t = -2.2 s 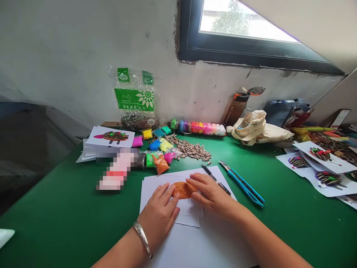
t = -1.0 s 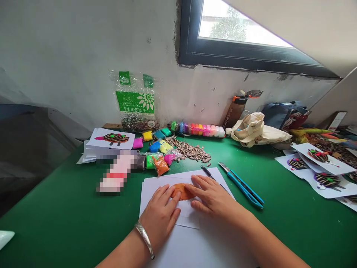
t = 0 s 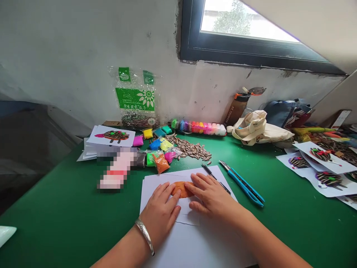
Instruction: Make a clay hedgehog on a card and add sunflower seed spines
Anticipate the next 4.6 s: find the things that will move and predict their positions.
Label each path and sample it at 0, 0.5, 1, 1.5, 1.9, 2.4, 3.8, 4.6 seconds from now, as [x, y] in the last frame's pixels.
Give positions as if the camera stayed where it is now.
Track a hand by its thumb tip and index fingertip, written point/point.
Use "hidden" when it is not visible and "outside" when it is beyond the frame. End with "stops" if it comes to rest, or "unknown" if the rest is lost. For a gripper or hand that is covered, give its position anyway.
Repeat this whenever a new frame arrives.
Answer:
left hand: [177, 205]/[181, 192] [177, 205]/[181, 192] [177, 205]/[181, 192] [177, 205]/[181, 192] [177, 206]/[181, 193] [177, 206]/[182, 192] [166, 194]/[174, 187] [173, 202]/[171, 183]
right hand: [191, 205]/[186, 185] [192, 205]/[187, 183] [193, 205]/[188, 184] [195, 204]/[190, 184] [194, 201]/[189, 184] [187, 204]/[184, 182] [178, 221]/[168, 197] [177, 220]/[170, 197]

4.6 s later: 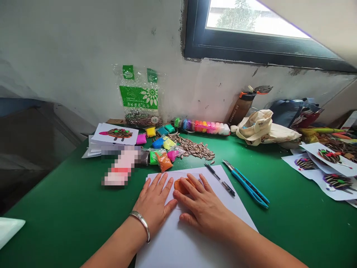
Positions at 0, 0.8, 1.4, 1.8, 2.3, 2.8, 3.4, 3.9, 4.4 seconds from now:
right hand: [181, 218]/[174, 195] [178, 210]/[175, 183] [176, 203]/[176, 181] [176, 202]/[177, 180] [177, 201]/[177, 182] [176, 204]/[173, 182] [179, 210]/[174, 187] [193, 214]/[186, 190] [189, 216]/[182, 193]

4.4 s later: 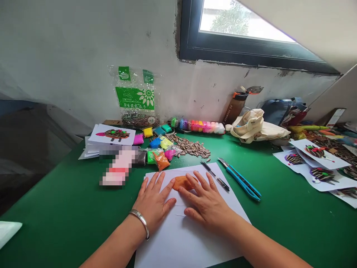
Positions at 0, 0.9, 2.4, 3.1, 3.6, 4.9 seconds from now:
left hand: [173, 198]/[175, 181] [172, 198]/[175, 180] [173, 198]/[174, 180] [182, 204]/[179, 182] [182, 204]/[178, 182] [184, 206]/[179, 181]
right hand: [185, 212]/[178, 190] [193, 203]/[188, 185] [193, 192]/[194, 173] [190, 201]/[189, 178] [185, 202]/[184, 179] [186, 203]/[181, 182]

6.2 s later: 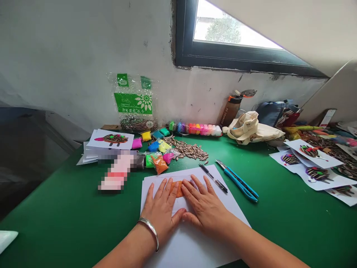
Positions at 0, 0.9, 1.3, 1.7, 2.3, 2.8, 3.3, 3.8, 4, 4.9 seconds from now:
left hand: [182, 207]/[177, 184] [179, 207]/[175, 184] [183, 209]/[176, 183] [184, 210]/[176, 183] [174, 205]/[171, 182] stops
right hand: [183, 216]/[180, 186] [180, 217]/[176, 187] [182, 215]/[180, 185] [183, 212]/[181, 185] [180, 218]/[176, 188] [180, 220]/[174, 191] [182, 223]/[173, 196] [182, 221]/[175, 197] [190, 217]/[182, 195] [194, 196]/[191, 181]

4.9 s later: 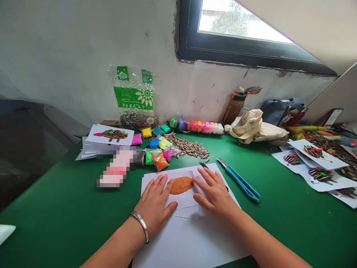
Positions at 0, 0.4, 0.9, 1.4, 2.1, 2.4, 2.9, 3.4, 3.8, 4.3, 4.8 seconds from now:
flattened orange clay piece: [181, 185] [180, 185] [177, 186] [175, 186] [177, 186] [175, 184] [175, 184] [175, 184] [174, 185] stops
right hand: [194, 195]/[191, 179] [191, 194]/[189, 178] [183, 194]/[181, 181] [179, 194]/[177, 181] [183, 196]/[181, 177] [174, 212]/[169, 188] [172, 213]/[167, 187] [172, 212]/[169, 185] [172, 210]/[170, 184] [171, 210]/[171, 183] [173, 208]/[173, 183]

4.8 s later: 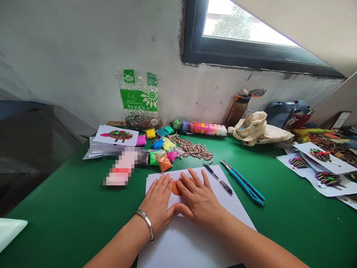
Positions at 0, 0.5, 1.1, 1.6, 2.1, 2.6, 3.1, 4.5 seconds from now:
right hand: [177, 208]/[177, 183] [185, 204]/[184, 180] [191, 201]/[191, 178] [191, 201]/[187, 181] [190, 202]/[187, 184] [190, 201]/[187, 182] [192, 198]/[189, 181] [195, 197]/[189, 182]

